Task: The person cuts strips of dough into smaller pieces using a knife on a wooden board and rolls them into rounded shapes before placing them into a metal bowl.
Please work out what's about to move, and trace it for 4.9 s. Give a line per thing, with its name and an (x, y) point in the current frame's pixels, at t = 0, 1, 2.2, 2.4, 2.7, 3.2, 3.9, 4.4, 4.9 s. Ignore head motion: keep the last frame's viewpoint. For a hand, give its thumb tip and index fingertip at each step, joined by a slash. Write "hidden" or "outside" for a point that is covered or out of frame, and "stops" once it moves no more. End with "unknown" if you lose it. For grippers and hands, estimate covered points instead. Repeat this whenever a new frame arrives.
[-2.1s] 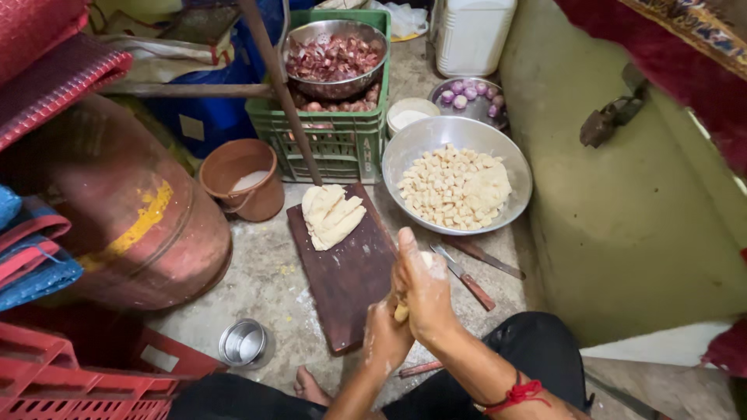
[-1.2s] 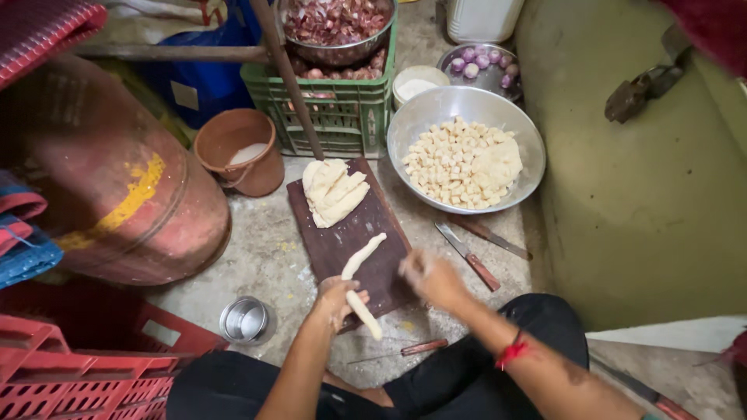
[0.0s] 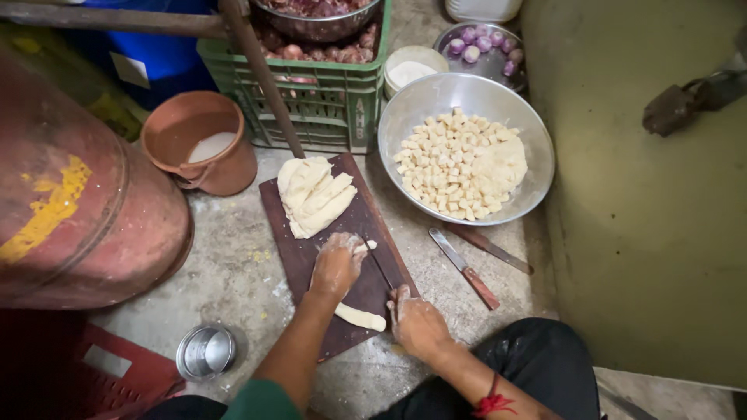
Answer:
thin knife with reddish handle: (388, 283) (377, 277) (370, 289) (384, 304) (363, 287) (415, 305) (414, 306) (427, 286) (438, 285)
rolled dough rope: (344, 310) (346, 312) (340, 309) (342, 311) (341, 309) (340, 311) (319, 318) (358, 304) (358, 304)
small handful of cut dough pieces: (371, 244) (371, 244) (371, 244) (371, 244) (371, 244) (371, 244) (371, 244) (379, 248) (383, 214)
left hand: (362, 253)/(360, 244) (355, 255)/(354, 254) (344, 264)/(340, 259) (342, 264)/(338, 257) (341, 266)/(335, 262) (316, 269)/(307, 258) (369, 308)/(358, 287) (381, 267)/(385, 253) (393, 222)/(394, 216)
right hand: (392, 302)/(401, 296) (386, 294)/(394, 284) (383, 300)/(388, 284) (397, 330)/(405, 299) (374, 300)/(382, 288) (422, 329)/(428, 309) (416, 329)/(426, 316) (427, 315)/(433, 309) (431, 311)/(436, 307)

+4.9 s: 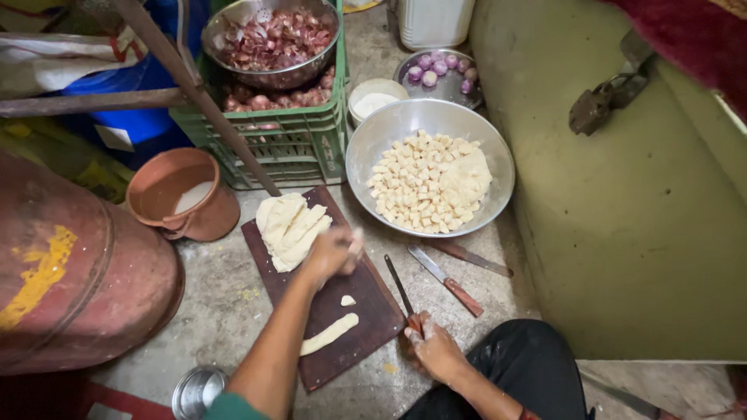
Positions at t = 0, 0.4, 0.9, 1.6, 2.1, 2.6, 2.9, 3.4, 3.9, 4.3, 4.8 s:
thin knife with reddish handle: (406, 303) (408, 304) (401, 303) (385, 291) (401, 300) (384, 319) (361, 312) (368, 327) (385, 335) (380, 342) (375, 343)
rolled dough rope: (327, 335) (327, 335) (326, 334) (275, 308) (299, 327) (297, 306) (291, 311) (293, 311) (306, 326) (301, 326) (293, 327)
left hand: (360, 249)/(361, 244) (362, 311)/(350, 293) (353, 284)/(342, 271) (330, 257)/(309, 227) (358, 296)/(344, 269) (343, 295)/(336, 279) (339, 287)/(339, 284) (339, 290)/(338, 291) (355, 316)/(352, 305) (352, 314)/(349, 309) (343, 317)/(341, 314)
right hand: (408, 330)/(414, 326) (410, 333)/(413, 328) (401, 333)/(406, 329) (387, 318)/(394, 317) (402, 326)/(408, 323) (386, 337)/(395, 331) (368, 327)/(376, 319) (376, 340)/(387, 333) (391, 359)/(402, 349) (398, 371)/(402, 355) (388, 371)/(398, 357)

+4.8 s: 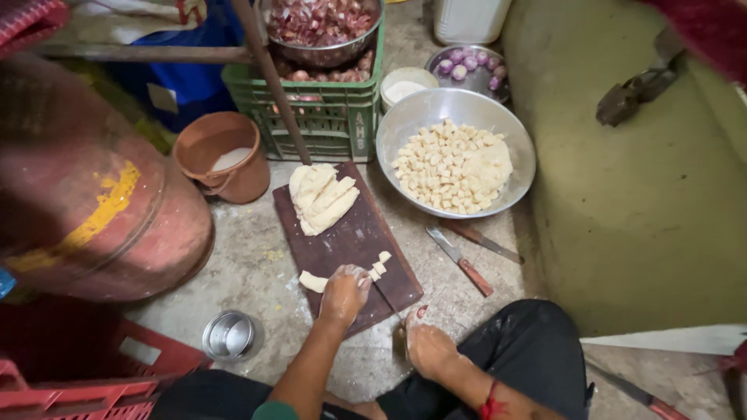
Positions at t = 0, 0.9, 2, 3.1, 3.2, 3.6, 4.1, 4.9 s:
thin knife with reddish handle: (393, 310) (383, 317) (384, 321) (378, 312) (377, 306) (384, 308) (383, 306) (376, 322)
rolled dough rope: (323, 285) (314, 288) (339, 293) (337, 304) (338, 300) (339, 289) (340, 274) (345, 300)
left hand: (367, 283)/(365, 280) (356, 291)/(352, 286) (349, 297)/(343, 288) (335, 314)/(329, 295) (350, 314)/(336, 289) (333, 240)/(306, 222) (352, 271)/(319, 256) (354, 303)/(349, 296)
right hand: (404, 336)/(413, 325) (396, 347)/(402, 329) (396, 346)/(399, 322) (390, 338)/(395, 316) (392, 340)/(395, 313) (390, 326)/(398, 320) (392, 328)/(398, 314) (389, 340)/(394, 329)

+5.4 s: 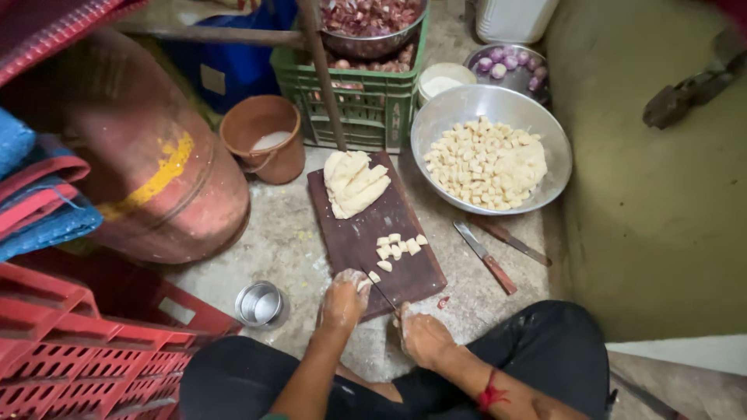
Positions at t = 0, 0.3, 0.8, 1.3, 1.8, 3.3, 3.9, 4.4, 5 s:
thin knife with reddish handle: (392, 307) (397, 313) (397, 318) (383, 315) (426, 316) (426, 345) stops
rolled dough rope: (363, 283) (358, 286) (354, 292) (347, 287) hidden hidden hidden hidden hidden
large handful of cut dough pieces: (398, 247) (398, 247) (398, 247) (398, 247) (398, 247) (505, 184) hidden hidden hidden
left hand: (367, 289)/(364, 280) (364, 292)/(359, 280) (359, 293)/(354, 283) (354, 290)/(352, 289) (356, 248)/(349, 234) (422, 201)/(409, 181) (430, 172)/(421, 168) (367, 182)/(361, 177) (371, 175)/(364, 171)
right hand: (407, 333)/(409, 311) (412, 340)/(418, 317) (409, 340)/(413, 317) (397, 341)/(399, 323) (437, 325)/(438, 315) (502, 172)/(505, 161) (462, 237)/(460, 237) (440, 254)/(436, 252) (430, 265)/(429, 261)

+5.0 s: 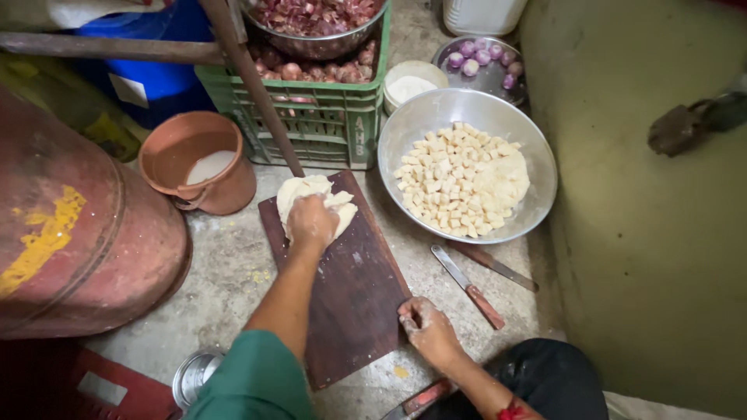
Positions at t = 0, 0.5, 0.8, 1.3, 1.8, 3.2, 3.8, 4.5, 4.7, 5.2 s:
flat slab of dough: (334, 217) (320, 228) (322, 263) (321, 294) (315, 253) (334, 242) stops
thick strip of dough: hidden hidden (340, 278) (345, 302) (355, 300) (361, 322) (348, 321) (345, 331) (348, 319) (342, 301)
left hand: (332, 211)/(324, 205) (304, 218)/(298, 210) (298, 248)/(304, 241) (300, 282)/(307, 276) (313, 251)/(305, 232) (340, 338)/(335, 328) (326, 327)/(320, 318) (334, 361)/(337, 334) (336, 342)/(342, 338) (330, 288)/(332, 289)
right hand: (407, 320)/(406, 314) (374, 305)/(386, 283) (348, 276)/(341, 260) (333, 300)/(346, 278) (362, 329)/(353, 288) (380, 320)/(386, 300) (374, 308)/(376, 295) (367, 355)/(360, 345) (360, 340)/(358, 332) (347, 291)/(352, 285)

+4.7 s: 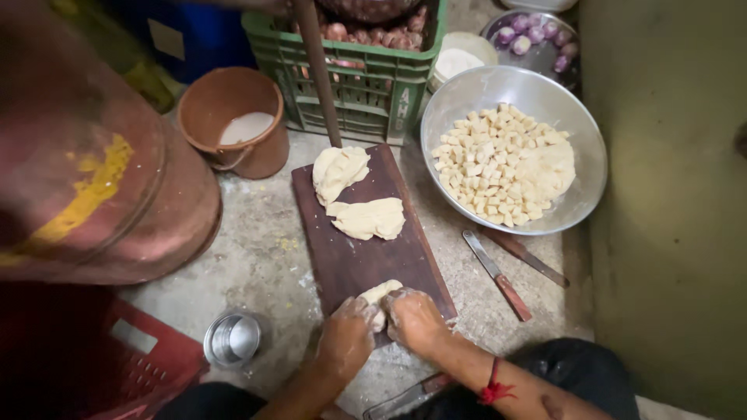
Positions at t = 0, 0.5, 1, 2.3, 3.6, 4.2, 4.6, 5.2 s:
thick strip of dough: (379, 299) (372, 280) (385, 320) (374, 296) (371, 286) (385, 298) (367, 295) (380, 283)
left hand: (366, 320)/(372, 317) (361, 265)/(363, 266) (358, 339)/(364, 316) (368, 333)/(368, 301) (360, 312)/(353, 300) (379, 299)/(371, 289) (356, 305)/(347, 275) (364, 300)/(362, 291)
right hand: (390, 321)/(389, 312) (380, 270)/(385, 265) (405, 309)/(399, 296) (398, 310)/(395, 292) (394, 274)/(390, 262) (404, 319)/(406, 296) (372, 302)/(373, 294) (399, 287)/(393, 277)

